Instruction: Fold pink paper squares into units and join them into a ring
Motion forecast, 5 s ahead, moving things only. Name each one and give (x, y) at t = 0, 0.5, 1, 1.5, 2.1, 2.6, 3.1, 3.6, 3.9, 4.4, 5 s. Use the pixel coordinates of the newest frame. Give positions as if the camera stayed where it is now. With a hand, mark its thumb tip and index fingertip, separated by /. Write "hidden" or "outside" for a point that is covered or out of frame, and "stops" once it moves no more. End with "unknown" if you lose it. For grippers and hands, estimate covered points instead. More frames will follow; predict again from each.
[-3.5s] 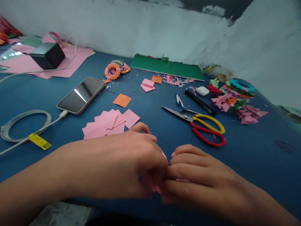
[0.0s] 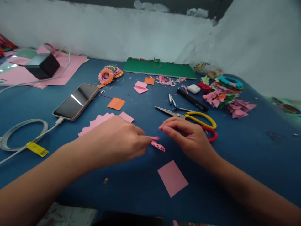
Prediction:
pink origami ring: (162, 152) (175, 143) (173, 147) (172, 149) (162, 143) (159, 141) (170, 128) (172, 135) (173, 138) (169, 142) (168, 142)
right hand: (164, 129)/(162, 132) (171, 139)/(163, 124) (173, 139)/(166, 126) (174, 129)/(164, 122) (168, 136)/(162, 123) (164, 139)/(158, 130) (176, 125)/(177, 123) (176, 127)/(172, 115) (176, 127)/(172, 123) (173, 132)/(173, 127) (171, 131)/(170, 125)

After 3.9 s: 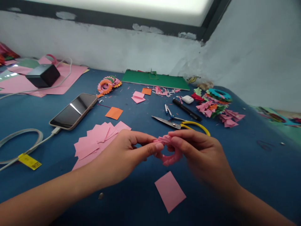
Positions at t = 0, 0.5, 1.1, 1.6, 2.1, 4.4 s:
pink origami ring: (168, 149) (165, 153) (164, 154) (163, 158) (163, 157) (165, 166)
left hand: (164, 144)/(165, 154) (163, 145)/(166, 156) (164, 142)/(167, 145) (163, 148)/(164, 153) (164, 147)/(165, 152) (172, 158)/(172, 141)
right hand: (171, 139)/(167, 135) (168, 143)/(168, 139) (167, 143)/(166, 137) (166, 149)/(164, 145) (163, 149)/(161, 141) (176, 166)/(178, 177)

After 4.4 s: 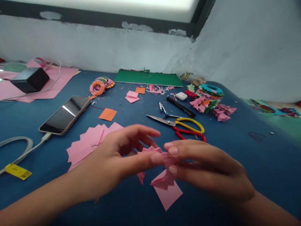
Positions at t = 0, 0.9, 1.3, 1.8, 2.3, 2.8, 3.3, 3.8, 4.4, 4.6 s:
pink origami ring: (157, 166) (152, 160) (152, 164) (153, 168) (151, 172) (148, 172) (148, 172) (149, 165) (149, 169) (150, 167)
left hand: (162, 157)/(164, 140) (153, 135)/(154, 134) (158, 144)/(159, 147) (159, 146)/(161, 148) (157, 147)/(160, 147) (157, 150)/(163, 144) (156, 148)/(161, 146) (155, 147)/(160, 140) (154, 152)/(165, 147) (155, 154)/(164, 150)
right hand: (168, 164)/(170, 176) (164, 144)/(169, 164) (159, 144)/(169, 166) (159, 148)/(166, 168) (162, 149)/(169, 174) (155, 155)/(159, 174) (154, 153)/(157, 172) (156, 145)/(156, 165) (156, 151)/(160, 171) (153, 157)/(155, 164)

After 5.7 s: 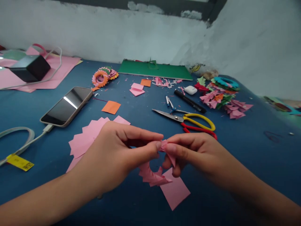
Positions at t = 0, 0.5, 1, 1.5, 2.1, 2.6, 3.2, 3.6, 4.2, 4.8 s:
pink origami ring: (157, 163) (158, 164) (159, 167) (160, 166) (159, 171) (161, 170) (163, 171) (161, 164) (161, 163) (160, 162)
left hand: (163, 146)/(167, 141) (163, 148)/(170, 143) (163, 147)/(168, 142) (166, 149)/(173, 145) (169, 151)/(176, 146) (168, 156)/(177, 149) (170, 152)/(180, 145) (165, 147)/(174, 139) (171, 144)/(183, 134) (165, 148)/(173, 140)
right hand: (163, 149)/(161, 159) (166, 145)/(164, 161) (166, 146)/(167, 161) (164, 148)/(162, 152) (164, 156)/(166, 158) (169, 158)/(167, 163) (169, 153)/(166, 164) (165, 150)/(160, 148) (166, 144)/(155, 139) (167, 142)/(173, 158)

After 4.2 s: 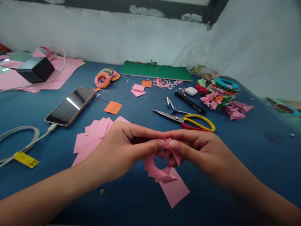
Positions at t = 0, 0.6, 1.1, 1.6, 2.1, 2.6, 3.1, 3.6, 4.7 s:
pink origami ring: (160, 161) (159, 160) (169, 147) (167, 150) (172, 148) (168, 153) (162, 155) (145, 151) (144, 125)
pink paper square: (174, 188) (174, 188) (174, 188) (174, 188) (174, 188) (174, 188) (174, 188) (174, 188) (170, 169)
left hand: (170, 143)/(182, 133) (165, 147)/(173, 139) (150, 163)/(180, 174) unknown
right hand: (166, 143)/(155, 138) (167, 141)/(173, 157) (179, 176)/(180, 174) (181, 169)/(176, 170) (200, 172)/(189, 179) (176, 136)/(169, 129) (166, 143)/(164, 141) (177, 116)/(173, 118) (159, 156)/(160, 151)

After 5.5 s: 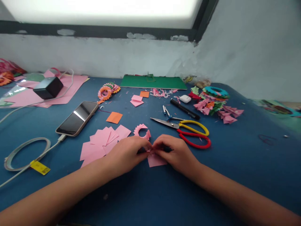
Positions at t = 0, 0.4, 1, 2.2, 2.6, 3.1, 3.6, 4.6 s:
pink paper square: (157, 158) (155, 156) (158, 157) (154, 163) (155, 162) (159, 164) (158, 165) (156, 165)
left hand: (149, 152)/(151, 152) (146, 151)/(150, 151) (148, 153)/(144, 161) (149, 159)/(152, 160) (149, 161)/(151, 164) (151, 170)/(151, 170) (152, 169)/(152, 171) (150, 173)/(151, 173)
right hand: (155, 149)/(153, 150) (159, 151)/(156, 153) (162, 151)/(159, 153) (160, 169)/(155, 170) (160, 169)/(156, 170) (168, 172)/(157, 170) (168, 171)/(157, 170) (166, 175)/(157, 170)

